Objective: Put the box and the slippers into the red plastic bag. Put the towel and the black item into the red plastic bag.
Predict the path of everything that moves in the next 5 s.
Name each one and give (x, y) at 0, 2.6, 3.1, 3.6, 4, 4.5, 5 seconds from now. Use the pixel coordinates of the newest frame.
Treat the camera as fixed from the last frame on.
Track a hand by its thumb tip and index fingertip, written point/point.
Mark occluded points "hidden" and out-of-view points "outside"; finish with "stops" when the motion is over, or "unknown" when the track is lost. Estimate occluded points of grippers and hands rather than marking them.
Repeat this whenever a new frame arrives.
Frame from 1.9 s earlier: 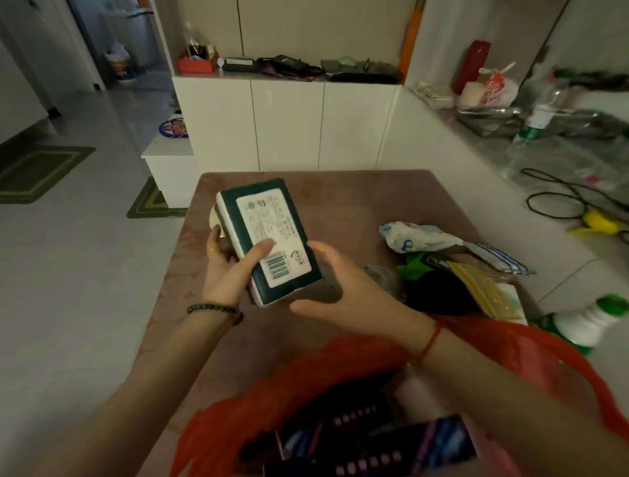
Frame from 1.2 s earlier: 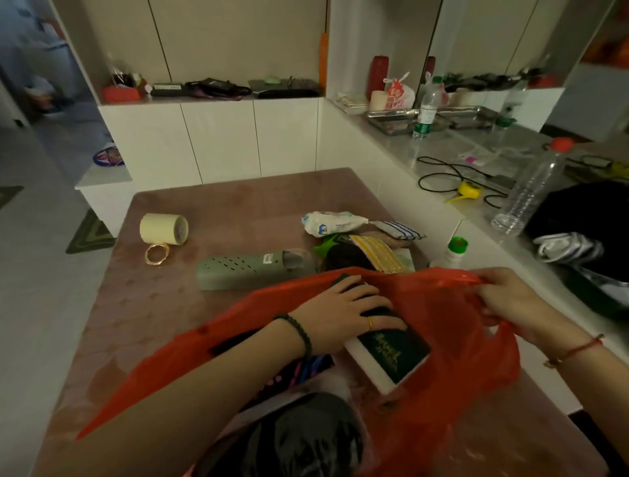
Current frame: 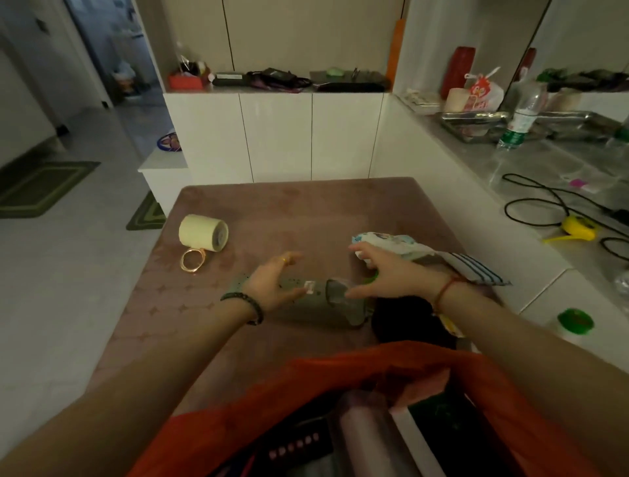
red plastic bag: (344, 403) hidden hidden (271, 368) (242, 376) (263, 316) (263, 316)
gray-green perforated holder: (305, 300) (228, 351) stops
yellow striped cloth: (450, 325) (450, 325) (450, 325) (450, 325) (450, 325) (459, 316) (427, 268)

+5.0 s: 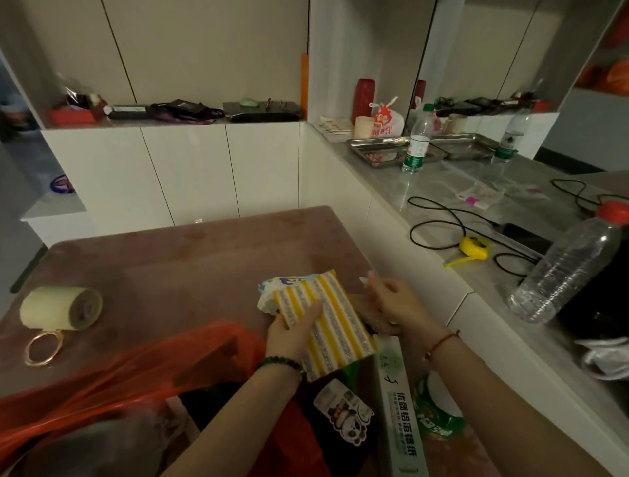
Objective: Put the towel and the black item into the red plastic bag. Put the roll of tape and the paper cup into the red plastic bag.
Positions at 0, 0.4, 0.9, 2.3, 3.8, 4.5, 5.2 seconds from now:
red plastic bag: (167, 403) (167, 403) (167, 403) (143, 461) (202, 416) stops
yellow striped cloth: (324, 323) (307, 313) (277, 325) outside outside stops
blue striped and brown cloths: (371, 305) (387, 300) (364, 285) outside outside stops
black item with panda label: (339, 418) (339, 418) (339, 418) hidden (182, 453) (208, 436) (208, 436)
cream cup with gold ring handle: (61, 309) (61, 309) (61, 309) (61, 309) (61, 309) (55, 310) (50, 275)
left hand: (324, 302)/(312, 307) (303, 293)/(298, 301) (281, 279)/(285, 289) outside/(225, 448) outside (17, 307)/outside (5, 282)/(7, 253)
right hand: (361, 275)/(361, 289) (360, 319)/(377, 294) (372, 305)/(369, 274) outside outside/(207, 443) (91, 296)/(117, 248) outside/(9, 247)

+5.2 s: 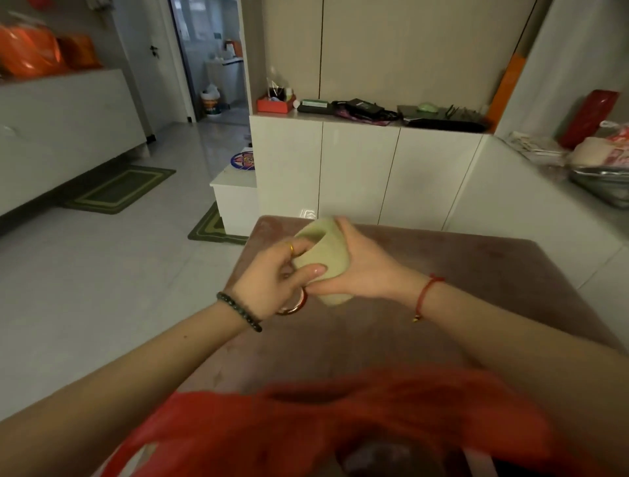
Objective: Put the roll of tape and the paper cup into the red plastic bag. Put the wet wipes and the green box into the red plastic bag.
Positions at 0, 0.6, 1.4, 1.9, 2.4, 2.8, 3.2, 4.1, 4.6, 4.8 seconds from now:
red plastic bag: (344, 418) outside (331, 407) (331, 407) (331, 407) (331, 407) (331, 407) (331, 407) (364, 438) (366, 453)
cream cup with gold ring handle: (322, 261) outside outside stops
blue and white wet wipes pack: (538, 358) (538, 358) (549, 364) (527, 352) (545, 298) (513, 438) hidden outside hidden hidden
green wipes pack: (596, 439) (596, 439) (596, 439) (596, 439) (596, 439) (595, 401) hidden outside stops
left hand: (335, 270)/(333, 239) (179, 402)/(182, 431) (505, 337)/(489, 294) (573, 347)/(507, 341) (567, 275)/(565, 278) (559, 476)/(469, 348) unknown
right hand: (304, 288)/(316, 230) outside outside (576, 352)/(579, 352) (588, 398)/(583, 364) (592, 419)/(616, 370) unknown

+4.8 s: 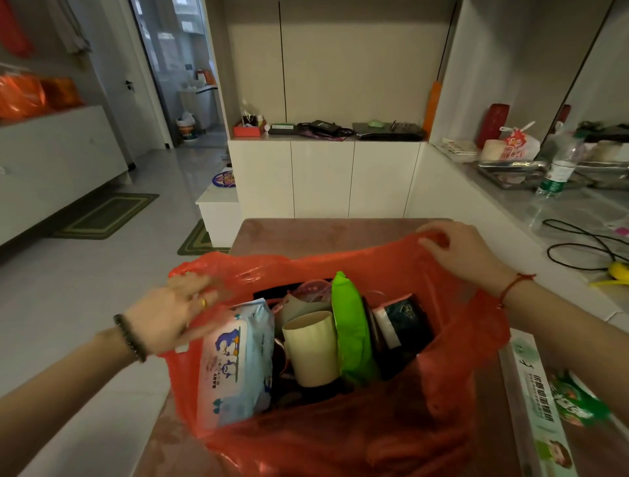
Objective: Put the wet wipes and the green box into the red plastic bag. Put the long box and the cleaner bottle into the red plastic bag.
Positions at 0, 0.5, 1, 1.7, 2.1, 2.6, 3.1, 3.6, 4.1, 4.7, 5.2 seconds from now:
red plastic bag: (339, 384) (339, 369) (329, 367) (331, 370) (337, 370) (334, 378) (339, 380) (337, 377) (338, 379) (331, 370) (331, 373)
long foil box: (538, 403) (538, 403) (538, 403) outside (277, 229) (327, 319) (348, 305) (360, 283) (309, 284) (317, 291) (317, 291)
white and green cleaner bottle: (577, 395) (577, 395) (577, 395) (577, 395) (577, 395) (577, 395) (577, 395) (577, 395) (577, 395) (577, 395) (608, 396)
left hand: (229, 313)/(227, 292) outside/(229, 403) (208, 395)/(230, 366) (215, 395)/(226, 394) (185, 342)/(200, 313) (182, 288)/(178, 269) (197, 282)/(177, 255) (188, 278)/(156, 253) (179, 296)/(168, 284) (177, 235)/(225, 211) outside
right hand: (416, 239)/(412, 226) (436, 367)/(434, 366) (551, 366)/(559, 339) (584, 411)/(601, 366) (324, 332)/(330, 281) (378, 350)/(352, 296) (412, 329)/(379, 294) (442, 307)/(406, 270) (379, 265)/(374, 235) (513, 296)/(501, 298) (594, 378)/(616, 345)

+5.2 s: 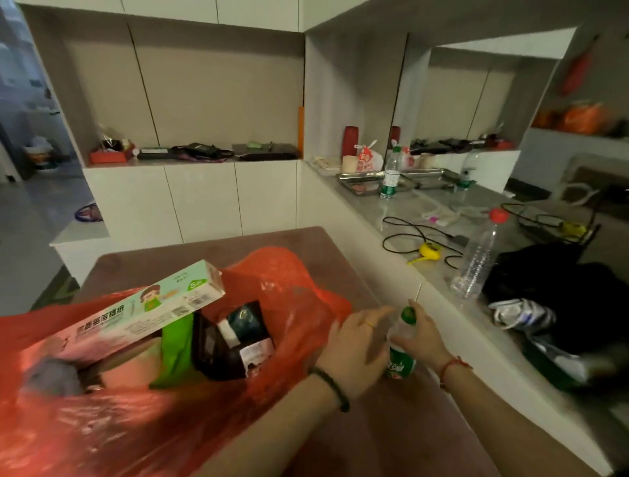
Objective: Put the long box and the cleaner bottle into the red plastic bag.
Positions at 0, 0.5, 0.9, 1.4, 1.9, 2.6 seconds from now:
red plastic bag: (177, 393) (177, 393) (177, 393) (167, 398) (177, 408) (183, 401)
white and green cleaner bottle: (401, 346) (405, 314) (220, 281) (211, 340) (217, 336) (217, 336)
left hand: (389, 342)/(392, 306) (428, 402)/(387, 312) (279, 344)/(228, 252) (231, 307)/(228, 317) (145, 305)/(141, 278) outside
right hand: (391, 335)/(406, 305) (405, 285)/(418, 262) (277, 217)/(295, 191) (288, 260)/(283, 260) (292, 254)/(283, 256) (270, 215)/(269, 222)

